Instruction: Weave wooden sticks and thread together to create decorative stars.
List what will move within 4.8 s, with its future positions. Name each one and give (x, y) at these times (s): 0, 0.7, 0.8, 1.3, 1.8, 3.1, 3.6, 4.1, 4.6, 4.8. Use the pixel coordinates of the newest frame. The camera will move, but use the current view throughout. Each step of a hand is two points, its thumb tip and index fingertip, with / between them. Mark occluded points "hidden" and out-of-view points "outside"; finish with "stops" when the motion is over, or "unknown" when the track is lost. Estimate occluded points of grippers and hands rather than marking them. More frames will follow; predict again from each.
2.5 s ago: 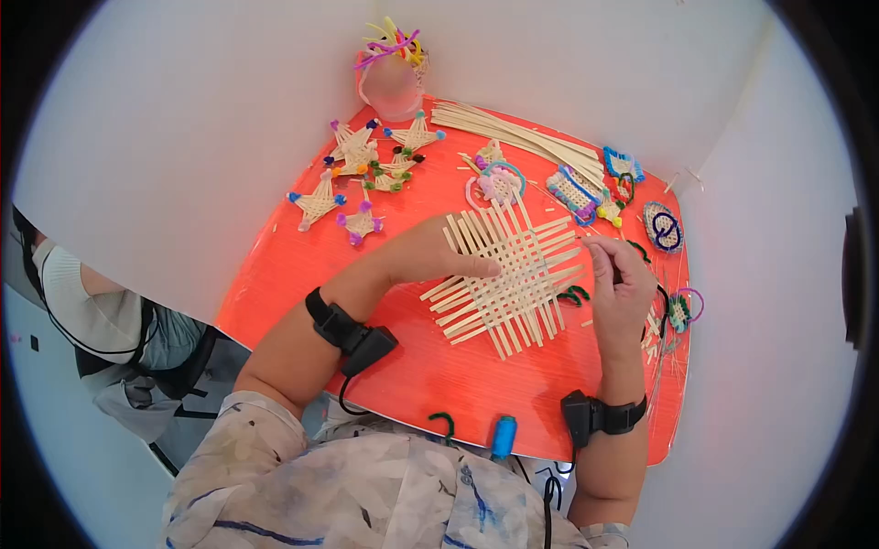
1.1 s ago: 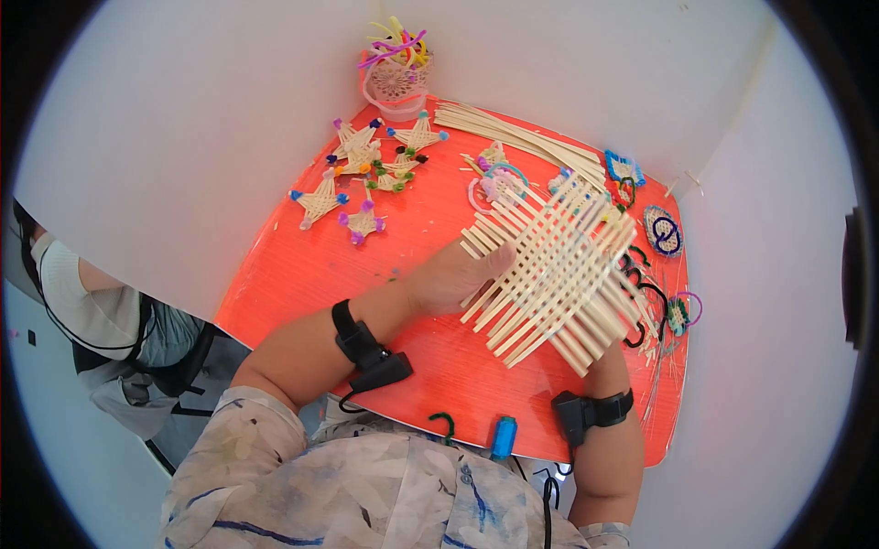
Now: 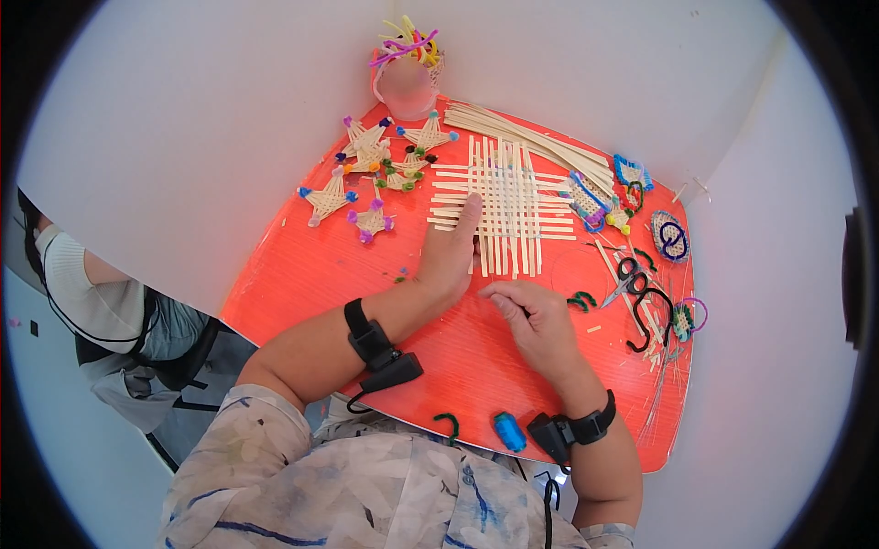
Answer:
woven wooden stick lattice: (503, 206) (540, 265) (538, 273) (532, 302) (538, 316) (497, 207) (506, 207) (510, 210) (537, 235) (552, 239)
blue thread spool: (510, 431) (526, 418) (536, 424) (557, 439) (561, 442) (505, 438) (500, 435) (499, 433) (504, 426) (505, 425)
left hand: (474, 194)/(488, 202) (525, 247)/(523, 243) (530, 263)/(524, 258) (523, 285)/(514, 281) (521, 299)/(519, 290) (466, 203)/(482, 209) (484, 209)/(492, 214) (489, 212)/(498, 218) (523, 243)/(524, 241) (527, 252)/(527, 232)
right hand: (497, 298)/(489, 290) (573, 267)/(568, 260) (584, 263)/(583, 253) (619, 252)/(617, 245) (607, 257)/(602, 248) (487, 299)/(481, 290) (505, 290)/(499, 279) (501, 293)/(495, 283) (560, 258)/(541, 254) (571, 254)/(552, 249)

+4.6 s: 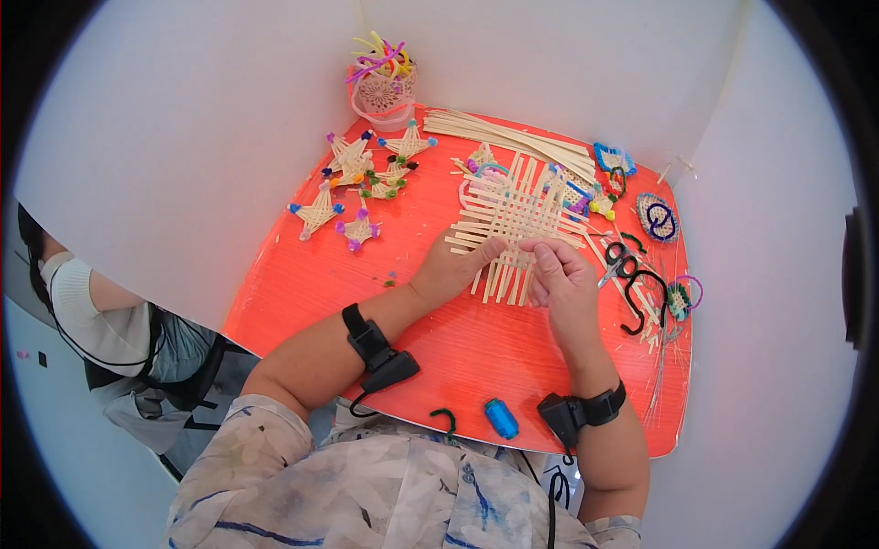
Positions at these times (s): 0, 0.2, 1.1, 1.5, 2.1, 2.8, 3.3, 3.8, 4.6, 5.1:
woven wooden stick lattice: (516, 228) (531, 230) (512, 204) (518, 204) (510, 237) (499, 260) (503, 261) (511, 227) (465, 186) (488, 209)
blue thread spool: (501, 419) (503, 417) (503, 417) (503, 417) (506, 413) (508, 414) (510, 408) (510, 408) (510, 381) (512, 379)
left hand: (502, 237)/(505, 235) (507, 245)/(507, 227) (485, 228)/(482, 212) (490, 230)/(489, 218) (453, 206)/(481, 223) (489, 262)/(495, 234) (488, 266)/(495, 238) (490, 239)/(505, 223) (459, 200)/(467, 188) (479, 225)/(480, 210)
right hand: (540, 247)/(521, 246) (551, 242)/(532, 240) (575, 243)/(576, 240) (581, 233)/(567, 233) (570, 239)/(559, 241) (569, 241)/(565, 242) (589, 235)/(589, 236) (561, 243)/(552, 236) (506, 272)/(498, 271) (550, 256)/(544, 250)

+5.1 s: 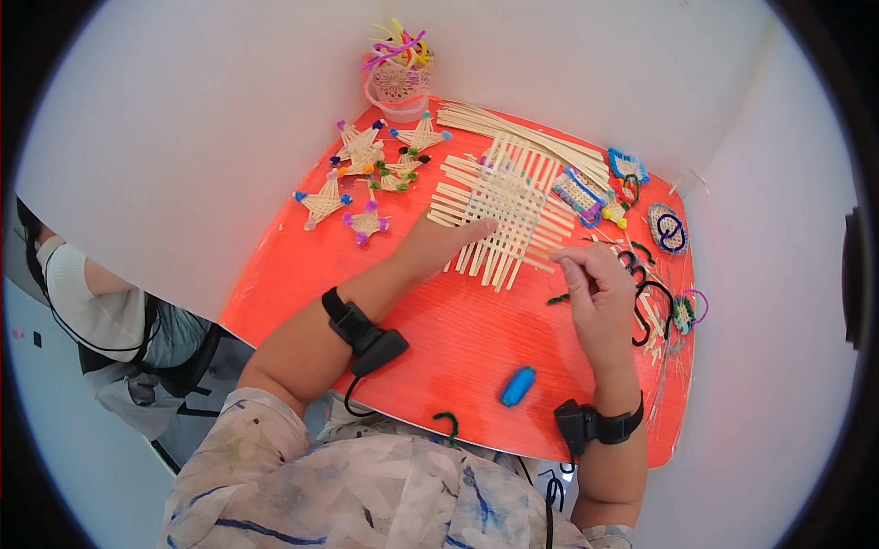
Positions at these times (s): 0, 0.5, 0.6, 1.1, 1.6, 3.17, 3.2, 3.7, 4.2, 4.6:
woven wooden stick lattice: (503, 210) (520, 264) (523, 270) (522, 220) (488, 190) (534, 289) (533, 290) (538, 268) (514, 272) (513, 269)
blue thread spool: (518, 386) (522, 391) (516, 388) (513, 386) (513, 388) (533, 387) (534, 388) (543, 436) hidden hidden
left hand: (493, 226)/(494, 210) (506, 270)/(512, 239) (507, 275)/(514, 240) (510, 238)/(528, 224) (479, 203)/(488, 189) (517, 297)/(531, 259) (518, 299)/(531, 260) (517, 278)/(533, 244) (496, 279)/(506, 234) (493, 271)/(505, 239)
right hand: (565, 264)/(559, 257) (605, 249)/(612, 245) (611, 247)/(617, 243) (560, 264)/(556, 254) (516, 280)/(513, 274) (615, 244)/(612, 237) (615, 243)/(611, 237) (586, 250)/(578, 240) (589, 250)/(587, 248) (570, 253)/(563, 251)

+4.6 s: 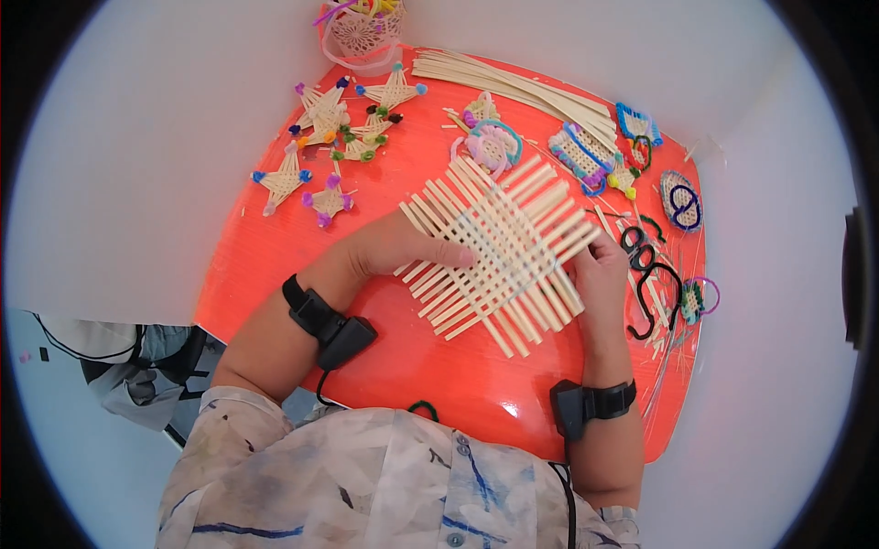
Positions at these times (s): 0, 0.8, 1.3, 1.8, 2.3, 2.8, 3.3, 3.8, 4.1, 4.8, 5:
woven wooden stick lattice: (497, 254) (465, 161) (457, 158) (461, 160) (502, 220) (510, 265) (515, 279) (510, 211) (482, 170) (472, 167) (490, 191)
left hand: (472, 259)/(489, 215) (456, 176)/(473, 161) (447, 173)/(461, 154) (449, 176)/(462, 158) (493, 233)/(494, 206) (495, 283)/(506, 228) (487, 296)/(509, 241) (488, 219)/(511, 200) (467, 189)/(491, 179) (462, 190)/(465, 174) (481, 212)/(485, 198)
right hand: (568, 230)/(560, 226) (502, 263)/(497, 253) (497, 271)/(489, 258) (494, 277)/(487, 265) (563, 253)/(566, 240) (602, 244)/(611, 235) (610, 237)/(614, 233) (550, 253)/(538, 236) (509, 264)/(498, 255) (490, 282)/(485, 271) (523, 273)/(522, 263)

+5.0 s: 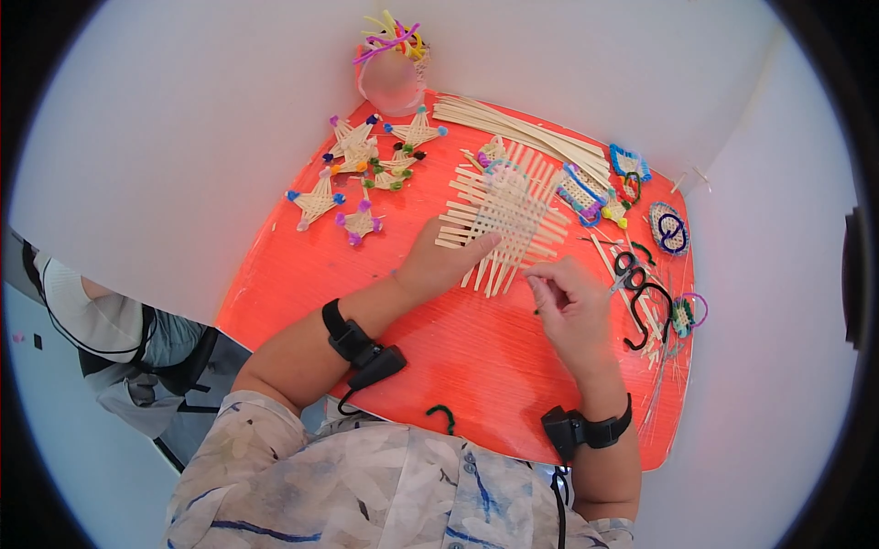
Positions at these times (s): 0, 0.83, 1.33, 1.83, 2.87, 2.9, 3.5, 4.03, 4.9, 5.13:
woven wooden stick lattice: (504, 217) (524, 294) (527, 304) (532, 233) (487, 195) (487, 195) (515, 232) (531, 291) (541, 302) (549, 295)
left hand: (497, 234)/(499, 224) (508, 306)/(521, 261) (506, 317)/(522, 280) (513, 238)/(532, 220) (475, 207)/(483, 195) (475, 207)/(482, 195) (503, 240)/(503, 222) (513, 300)/(522, 266) (516, 308)/(532, 269) (521, 298)/(538, 261)
right hand: (533, 285)/(532, 276) (608, 257)/(615, 251) (604, 257)/(608, 253) (556, 272)/(548, 259) (499, 294)/(492, 286) (500, 294)/(493, 285) (555, 279)/(554, 270) (613, 262)/(622, 254) (622, 258)/(626, 253) (606, 257)/(602, 249)

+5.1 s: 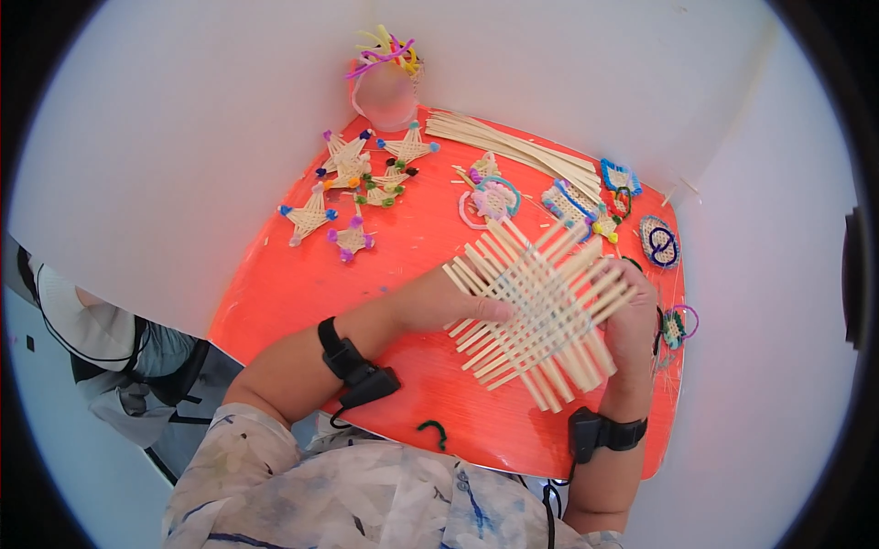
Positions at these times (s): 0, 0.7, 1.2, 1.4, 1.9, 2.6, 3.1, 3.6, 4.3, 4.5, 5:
woven wooden stick lattice: (540, 312) (546, 278) (508, 220) (495, 212) (506, 225) (534, 296) (538, 330) (549, 261) (514, 229) (502, 223) (506, 224)
left hand: (511, 316)/(528, 279) (503, 278)/(527, 256) (484, 238)/(494, 218) (478, 231)/(482, 212) (488, 248)/(488, 226) (511, 305)/(516, 277) (502, 333)/(514, 308) (510, 268)/(525, 249) (482, 242)/(495, 234) (476, 237)/(486, 227) (477, 236)/(487, 224)
right hand: (596, 273)/(592, 266) (558, 297)/(560, 275) (501, 309)/(494, 302) (493, 307)/(486, 300) (500, 311)/(495, 301) (611, 276)/(615, 270) (617, 274)/(620, 271) (554, 291)/(551, 274) (493, 304)/(485, 291) (474, 316)/(466, 309) (479, 317)/(473, 309)

